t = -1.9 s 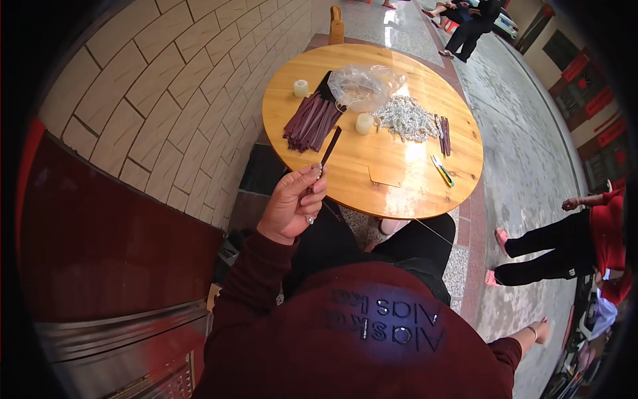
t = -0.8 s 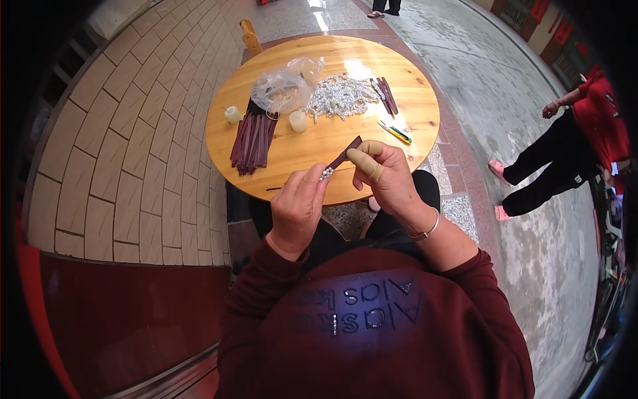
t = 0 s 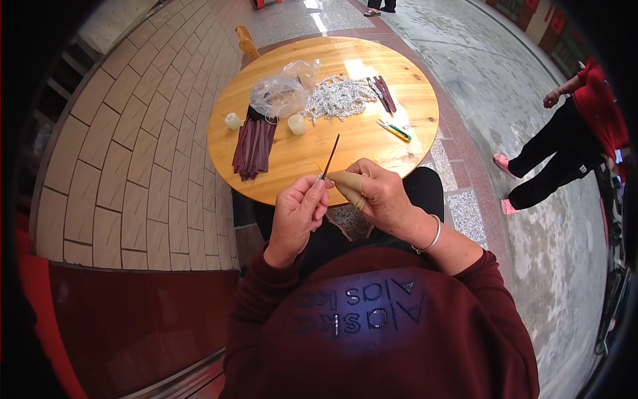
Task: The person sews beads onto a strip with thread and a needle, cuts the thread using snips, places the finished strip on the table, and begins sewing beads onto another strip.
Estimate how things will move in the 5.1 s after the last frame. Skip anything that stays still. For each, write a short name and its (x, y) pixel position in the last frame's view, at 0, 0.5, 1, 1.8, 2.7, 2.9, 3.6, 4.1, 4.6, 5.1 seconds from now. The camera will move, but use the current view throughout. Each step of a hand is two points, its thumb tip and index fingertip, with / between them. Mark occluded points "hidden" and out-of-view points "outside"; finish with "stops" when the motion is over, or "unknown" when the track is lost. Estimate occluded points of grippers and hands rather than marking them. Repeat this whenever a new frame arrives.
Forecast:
maroon strip with pearl beads: (322, 178) (324, 187) (330, 194) (332, 198) (197, 206) (209, 203) (361, 170) (360, 179) (350, 176) (354, 180)
needle with thread: hidden (331, 188) hidden hidden (543, 150) (520, 179) hidden hidden (388, 169) (359, 191)
left hand: (320, 182)/(332, 185) (321, 191)/(333, 195) (328, 199)/(336, 210) (331, 201)/(335, 214) (202, 206)/(204, 208) (208, 206)/(209, 204) (354, 185)/(357, 174) (353, 194)/(365, 192) (345, 189)/(354, 184) (348, 192)/(353, 189)
right hand: (344, 189)/(333, 176) (347, 197)/(335, 183) (344, 203)/(339, 187) (346, 202)/(342, 190) (608, 166)/(608, 158) (613, 206)/(610, 207) (381, 139)/(376, 145) (375, 140)/(370, 147) (397, 172)/(389, 164) (370, 196)/(365, 185)

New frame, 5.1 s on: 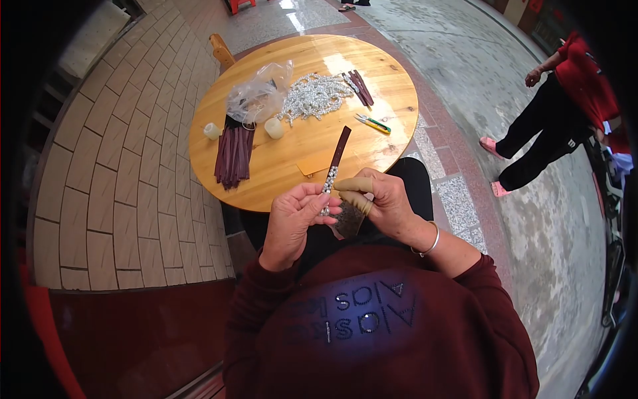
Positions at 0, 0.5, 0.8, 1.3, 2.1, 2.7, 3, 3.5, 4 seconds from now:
maroon strip with pearl beads: (329, 181) (334, 185) (336, 188) (337, 190) (336, 192) (339, 194) (337, 192) (331, 188) (330, 184)
needle with thread: (335, 191) (338, 194) (340, 197) (339, 199) (340, 200) (342, 203) (339, 201) (334, 200) hidden
left hand: (324, 193)/(329, 190) (328, 200)/(332, 195) (328, 203)/(333, 198) (328, 206)/(330, 201) (326, 206)/(329, 203) (330, 209)/(332, 204) (328, 206)/(330, 202) (323, 203)/(329, 200) (324, 205)/(322, 200)
right hand: (346, 195)/(340, 185) (349, 198)/(343, 189) (350, 201)/(345, 193) (349, 204)/(345, 197) (354, 204)/(347, 197) (351, 207)/(347, 200) (343, 206)/(347, 194) (343, 202)/(344, 192) (329, 209)/(324, 193)

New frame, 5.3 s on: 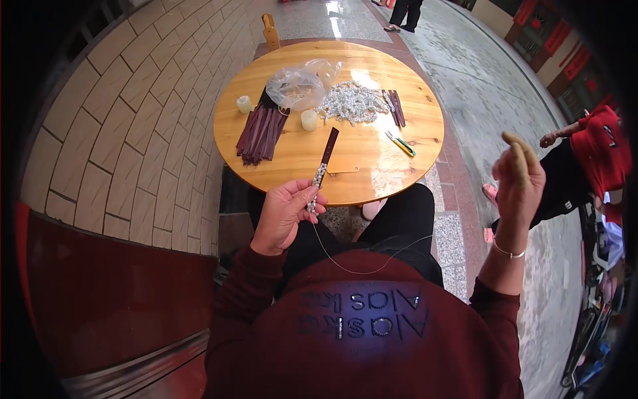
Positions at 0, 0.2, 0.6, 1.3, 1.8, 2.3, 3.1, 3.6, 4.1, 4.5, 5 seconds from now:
maroon strip with pearl beads: (319, 177) (349, 182) (350, 185) (345, 181) (346, 189) (347, 191) (357, 201) (355, 220) (325, 192) (256, 178) (294, 173)
needle with thread: (384, 265) (387, 267) (384, 271) (350, 199) (349, 201) (347, 202) (353, 197) (350, 208) (353, 276) (408, 223) (404, 228)
left hand: (312, 187)/(318, 184) (339, 195)/(345, 190) (343, 198)/(348, 190) (341, 196)/(342, 188) (340, 201)/(338, 192) (340, 203)/(340, 196) (342, 205)/(345, 196) (341, 216)/(346, 205) (320, 212)/(328, 203) (256, 195)/(263, 189) (300, 187)/(304, 179)
right hand: (521, 152)/(512, 136) (373, 154)/(369, 155) (372, 156)/(365, 162) (358, 203)/(354, 199) (358, 205)/(356, 204) (354, 204)/(356, 202) (365, 189)/(356, 191) (357, 210)/(354, 210) (487, 136)/(482, 133) (522, 274)/(522, 283) (514, 209)/(511, 203)

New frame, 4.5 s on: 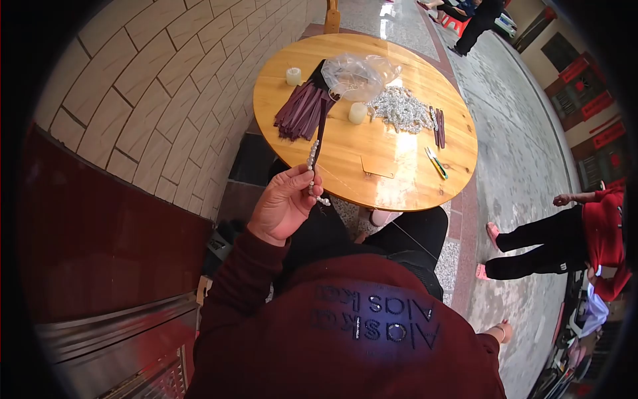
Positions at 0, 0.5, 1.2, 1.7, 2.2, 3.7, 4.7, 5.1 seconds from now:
maroon strip with pearl beads: (313, 157) (356, 164) (390, 232) (386, 192) (388, 199) (395, 228) (393, 232) (392, 233)
needle with thread: (414, 239) (418, 245) (400, 228) (443, 223) (403, 223) (395, 230) stops
left hand: (309, 175)/(317, 170) (359, 181)/(364, 174) (377, 225)/(390, 214) (380, 211)/(383, 198) (381, 213)/(382, 196) (390, 230)/(389, 224) stops
right hand: (507, 317)/(504, 325) (523, 256)/(520, 250) (400, 246)/(403, 243) (456, 216)/(452, 205) (411, 229)/(408, 223) (400, 239)/(400, 229) stops

